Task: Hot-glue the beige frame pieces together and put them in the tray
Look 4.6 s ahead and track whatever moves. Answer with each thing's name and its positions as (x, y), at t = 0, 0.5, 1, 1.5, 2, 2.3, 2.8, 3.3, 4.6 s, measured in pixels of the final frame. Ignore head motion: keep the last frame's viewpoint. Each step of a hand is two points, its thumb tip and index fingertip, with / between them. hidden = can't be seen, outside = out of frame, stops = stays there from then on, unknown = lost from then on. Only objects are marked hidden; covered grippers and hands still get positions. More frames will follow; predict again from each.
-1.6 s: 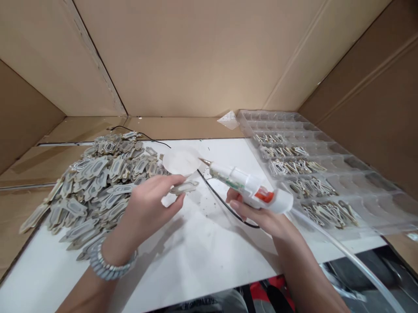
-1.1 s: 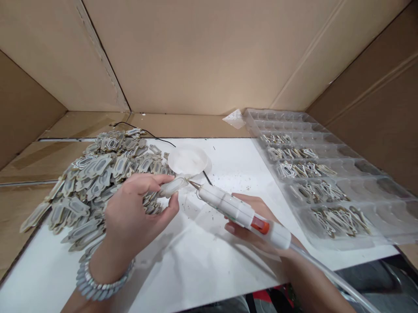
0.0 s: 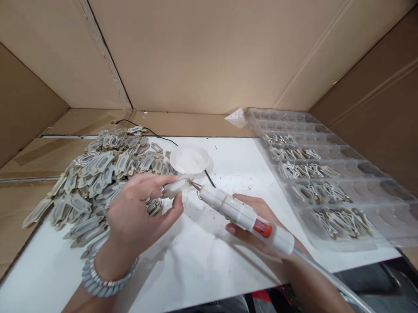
white hot glue gun: (242, 215) (242, 214) (241, 214) (243, 208) (256, 191) (257, 191) (259, 199) (274, 189) (250, 221)
beige frame piece with translucent center: (177, 185) (177, 186) (177, 185) (177, 185) (216, 208) (221, 211) (222, 226) (194, 197) (175, 181)
left hand: (177, 188)/(159, 206) (175, 187)/(167, 198) (175, 187)/(167, 201) (177, 190)/(162, 208) (213, 213)/(189, 207) (222, 218)/(195, 205) (218, 212)/(230, 225) (190, 191)/(192, 179) (175, 188)/(170, 164)
right hand: (223, 225)/(238, 232) (224, 224)/(242, 233) (225, 222)/(245, 231) (225, 218)/(245, 222) (228, 211)/(223, 202) (227, 215)/(225, 205) (236, 232)/(223, 222) (246, 208)/(231, 199) (222, 239)/(234, 239)

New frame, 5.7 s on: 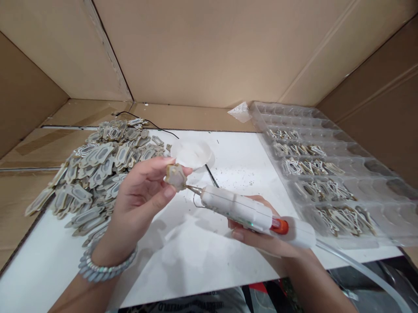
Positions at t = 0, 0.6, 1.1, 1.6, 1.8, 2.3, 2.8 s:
white hot glue gun: (252, 215) (246, 209) (256, 198) (257, 197) (263, 185) (246, 164) (238, 165)
beige frame piece with translucent center: (176, 176) (174, 178) (109, 188) (77, 229) (83, 234) hidden hidden
left hand: (174, 188)/(172, 163) (173, 190)/(170, 164) (122, 191)/(93, 169) (84, 234)/(68, 217) (99, 234)/(87, 219) unknown
right hand: (226, 232)/(246, 229) (225, 226)/(244, 226) (231, 213)/(245, 219) (228, 212)/(245, 217) (234, 194)/(248, 202) (249, 172)/(249, 165) (245, 172)/(244, 160)

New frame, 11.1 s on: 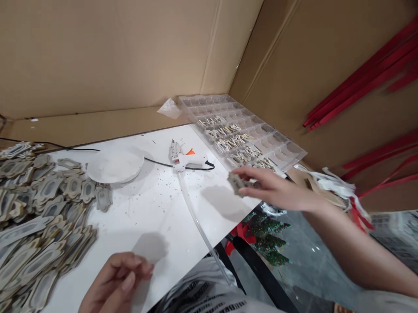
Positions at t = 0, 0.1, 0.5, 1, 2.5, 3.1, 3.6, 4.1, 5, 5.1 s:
open beige frame piece: (238, 183) (210, 202) (127, 260) (137, 247) (151, 217) (151, 217) (151, 217) (151, 217) (144, 219) (144, 221)
open beige frame piece: hidden hidden hidden (165, 226) (177, 215) stops
open beige frame piece: hidden hidden hidden hidden hidden (178, 238) (162, 246) (160, 240) (157, 230) (156, 231)
right hand: (236, 189)/(227, 180) (208, 209)/(198, 199) (138, 252)/(128, 252) (171, 227)/(157, 225) (264, 171)/(266, 173) (186, 232)/(189, 238) (167, 235)/(157, 229) (135, 178)/(134, 178) (119, 180)/(124, 166) (120, 182)/(124, 167)

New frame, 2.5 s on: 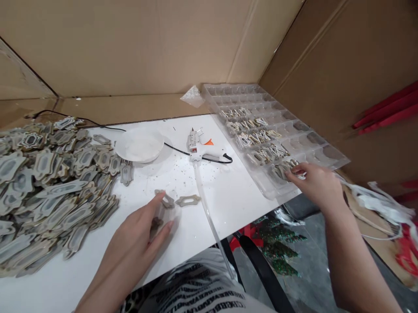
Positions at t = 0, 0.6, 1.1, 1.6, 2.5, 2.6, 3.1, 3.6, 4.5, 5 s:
open beige frame piece: (165, 199) (165, 199) (165, 199) (165, 199) (158, 198) (158, 199) (153, 199) stops
open beige frame piece: hidden (187, 221) (172, 225) (170, 219) (169, 210) stops
small translucent film insert: hidden hidden hidden hidden hidden hidden hidden (140, 136) (136, 212) (142, 218)
left hand: (167, 219)/(165, 195) (139, 264)/(144, 235) (136, 266)/(153, 247) (176, 243)/(178, 216) (179, 234)/(176, 200) (176, 234)/(173, 200) (162, 232)/(162, 206) (131, 228)/(133, 207) (134, 208)/(136, 210) (134, 218)/(136, 218)
right hand: (287, 172)/(289, 175) (195, 218)/(198, 223) (177, 217)/(168, 209) (153, 158)/(152, 159) (139, 159)/(145, 147) (139, 161)/(144, 147) (154, 146)/(150, 150) (147, 135)/(139, 137) (179, 185)/(178, 192) (194, 197)/(189, 203)

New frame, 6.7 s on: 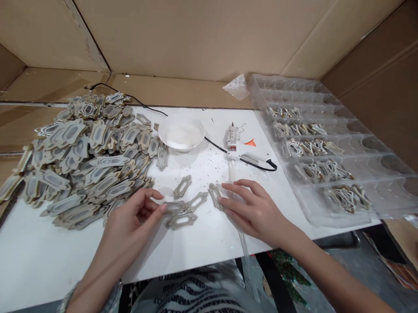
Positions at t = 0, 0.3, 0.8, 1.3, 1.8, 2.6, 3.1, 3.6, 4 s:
open beige frame piece: (175, 207) (175, 207) (175, 207) (176, 207) (169, 207) (161, 207) stops
shallow white dish: (182, 133) (182, 133) (182, 133) (182, 133) (182, 133) (180, 135) (186, 142) stops
small translucent film insert: (172, 206) (173, 206) (167, 195) (175, 207) (168, 207) (161, 207) stops
left hand: (164, 204)/(159, 201) (166, 205)/(160, 204) (169, 204)/(157, 208) (172, 205)/(170, 210) (163, 208)/(165, 211) (145, 230)/(156, 208) (147, 240)/(158, 221) (149, 239)/(160, 224) (147, 239)/(157, 226)
right hand: (229, 206)/(220, 201) (228, 207)/(219, 201) (204, 218)/(195, 210) (190, 222)/(180, 215) (201, 206)/(190, 207) (182, 143)/(180, 134) (197, 150)/(186, 148) (207, 141)/(196, 139) (204, 130)/(193, 131)

